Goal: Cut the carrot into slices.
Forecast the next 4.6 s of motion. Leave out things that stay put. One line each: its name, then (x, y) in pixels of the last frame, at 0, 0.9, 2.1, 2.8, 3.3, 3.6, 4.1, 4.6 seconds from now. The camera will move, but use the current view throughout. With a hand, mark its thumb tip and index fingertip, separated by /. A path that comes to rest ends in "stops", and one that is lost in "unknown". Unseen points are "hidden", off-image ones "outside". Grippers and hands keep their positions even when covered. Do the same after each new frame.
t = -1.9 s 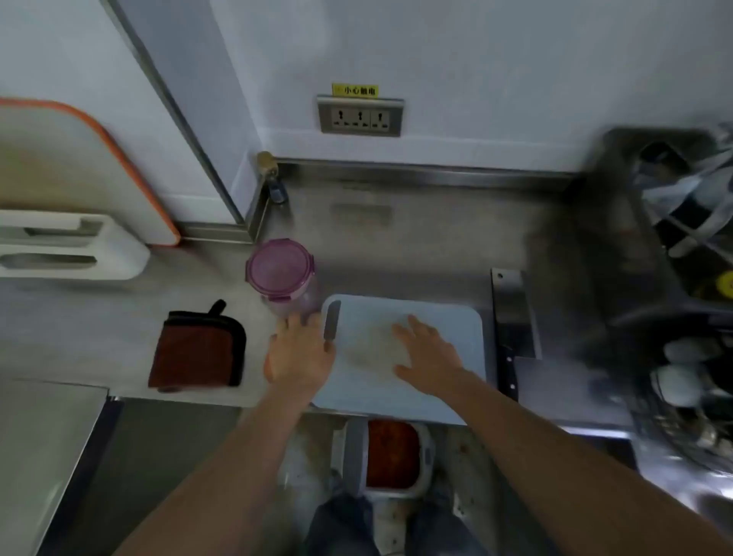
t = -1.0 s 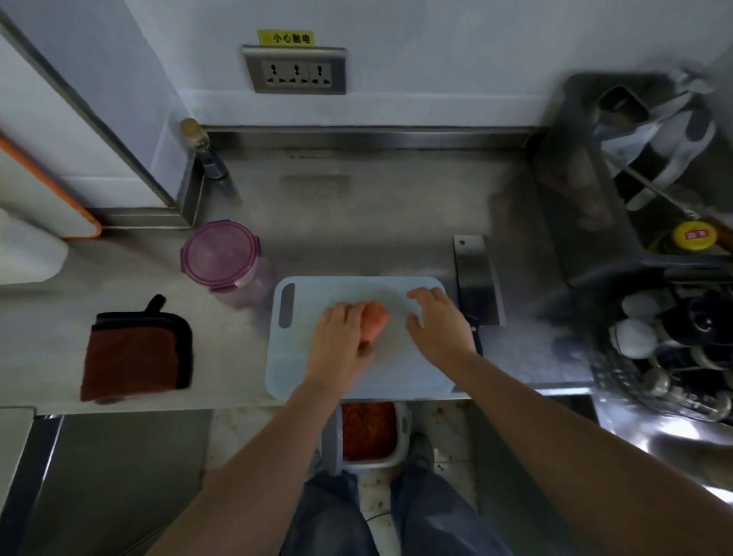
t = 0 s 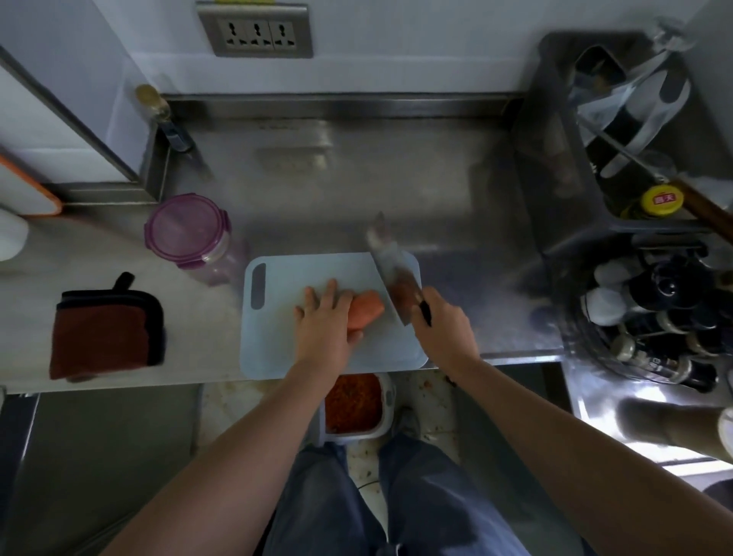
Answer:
orange carrot: (361, 311) (394, 307) stops
black-handled kitchen cleaver: (402, 284) (413, 276) (410, 284) (412, 288) (405, 281) (407, 269) (405, 285) (399, 273)
left hand: (359, 328)/(350, 288) (391, 325)/(385, 288) (392, 313)/(385, 299) (392, 313)/(388, 295) (392, 315)/(388, 303) stops
right hand: (414, 303)/(415, 309) (429, 304)/(431, 294) (428, 310)/(423, 285) (434, 319)/(426, 289) (423, 315)/(420, 298) (425, 295)/(422, 272) (426, 315)/(418, 291) (420, 307)/(418, 293)

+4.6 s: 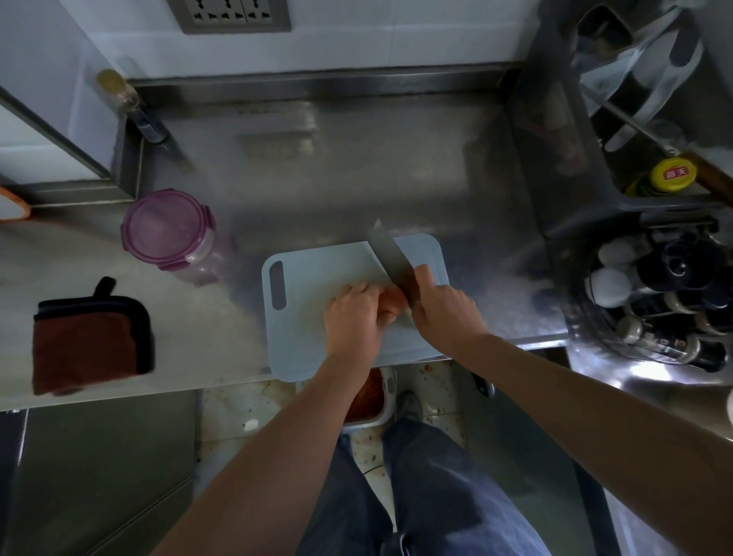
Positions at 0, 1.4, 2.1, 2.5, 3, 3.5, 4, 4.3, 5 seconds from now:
black-handled kitchen cleaver: (395, 264) (398, 261) (394, 277) (397, 275) (397, 280) (389, 278) (397, 265) (394, 275) (385, 278)
left hand: (389, 308)/(383, 294) (394, 310)/(378, 291) (387, 310)/(381, 293) (386, 312)/(381, 297) (385, 309)/(380, 288) (392, 308)/(381, 300) (381, 318)/(370, 288) (377, 315)/(370, 292) (378, 317)/(371, 295)
right hand: (419, 299)/(416, 284) (415, 290)/(409, 236) (416, 312)/(403, 252) (415, 306)/(414, 244) (421, 310)/(408, 251) (411, 318)/(403, 255) (411, 297)/(413, 238) (412, 305)/(407, 248) (408, 319)/(400, 257)

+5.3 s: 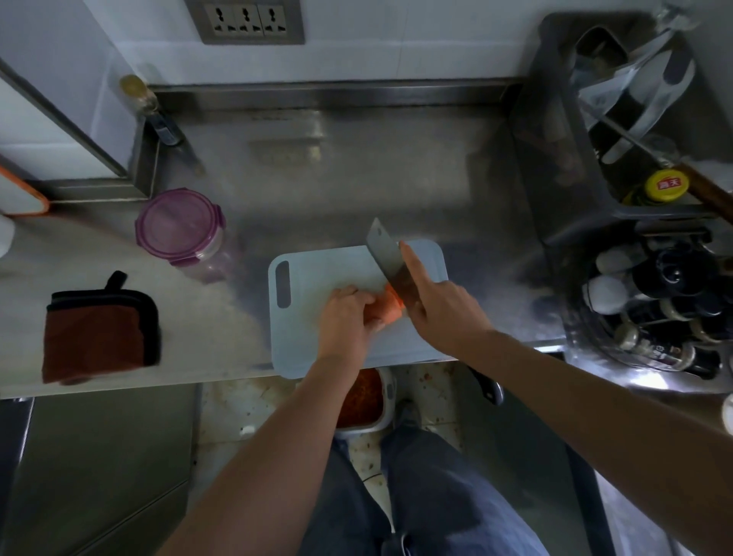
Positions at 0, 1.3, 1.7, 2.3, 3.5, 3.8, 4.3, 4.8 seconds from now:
black-handled kitchen cleaver: (393, 264) (390, 273) (389, 283) (385, 281) (381, 281) (389, 267) (386, 287) (381, 283)
right hand: (412, 298)/(407, 237) (412, 306)/(404, 244) (412, 319)/(400, 255) (406, 324)/(402, 262) (402, 326)/(393, 264) (410, 300)/(405, 240) (407, 322)/(394, 259) (409, 322)/(398, 261)

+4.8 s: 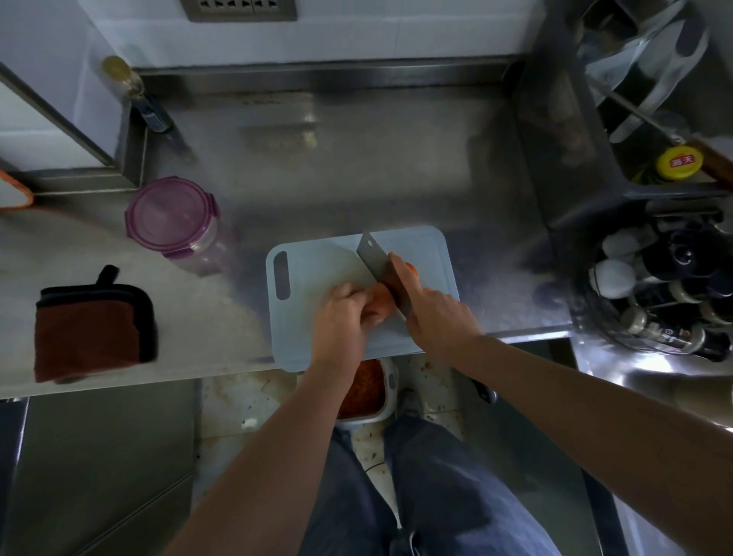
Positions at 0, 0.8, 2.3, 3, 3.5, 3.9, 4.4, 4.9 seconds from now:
black-handled kitchen cleaver: (384, 272) (384, 273) (374, 271) (379, 257) (378, 270) (372, 270) (374, 267) (380, 266)
right hand: (412, 310)/(400, 248) (410, 311)/(393, 245) (398, 313)/(386, 249) (401, 288)/(390, 228) (402, 301)/(389, 241) (399, 313)/(383, 247) (395, 302)/(390, 242) (397, 295)/(391, 237)

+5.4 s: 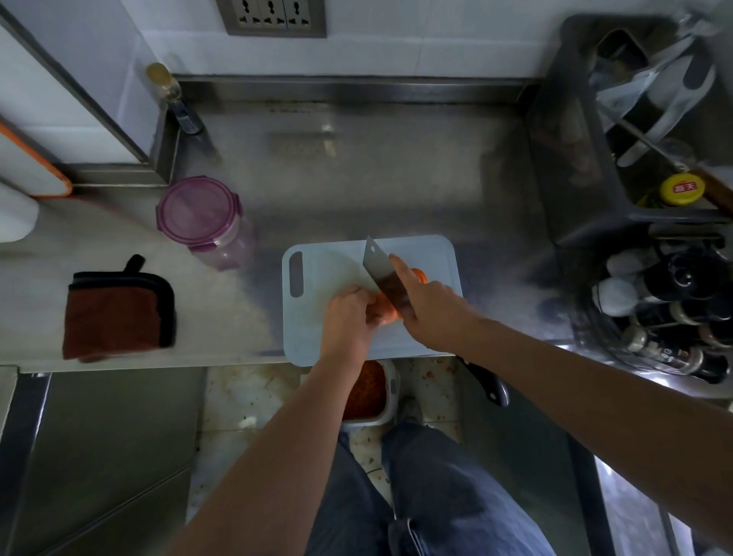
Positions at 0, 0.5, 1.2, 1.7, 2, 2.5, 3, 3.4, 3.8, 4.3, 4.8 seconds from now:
black-handled kitchen cleaver: (387, 279) (383, 278) (378, 275) (390, 270) (410, 254) (435, 260) (426, 299) (407, 296) (394, 288) (383, 280) (380, 284)
left hand: (383, 311)/(376, 300) (391, 310)/(378, 300) (380, 311)/(374, 300) (379, 312)/(374, 296) (383, 308)/(373, 290) (400, 315)/(373, 283) (380, 316)/(365, 294) (370, 321)/(359, 296) (373, 317)/(358, 301) (378, 309)/(359, 301) (370, 309)/(361, 300)
right hand: (403, 307)/(394, 249) (403, 314)/(396, 252) (401, 322)/(393, 261) (411, 304)/(406, 246) (428, 287)/(418, 249) (448, 280)/(444, 259) (445, 315)/(434, 288) (431, 315)/(419, 291) (419, 314)/(409, 291) (401, 299)/(390, 267) (406, 313)/(383, 257)

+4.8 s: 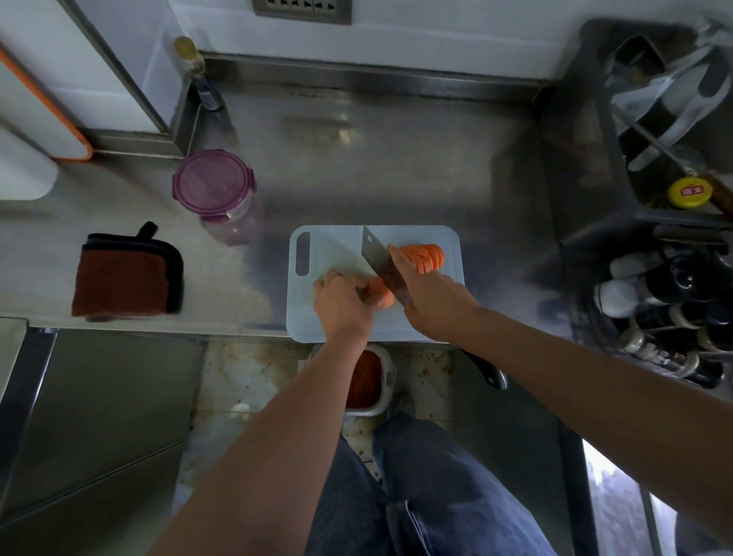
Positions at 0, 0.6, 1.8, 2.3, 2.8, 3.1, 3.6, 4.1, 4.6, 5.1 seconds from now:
black-handled kitchen cleaver: (386, 266) (380, 263) (375, 261) (371, 257) (383, 256) (381, 265) (385, 267) (377, 266) (371, 260) (379, 254)
right hand: (409, 296)/(391, 239) (406, 305)/(397, 248) (404, 305)/(388, 245) (393, 297)/(388, 242) (403, 282)/(394, 229) (402, 290)/(393, 234) (405, 293)/(393, 240) (402, 304)/(390, 246) (397, 304)/(387, 247) (397, 279)/(391, 230)

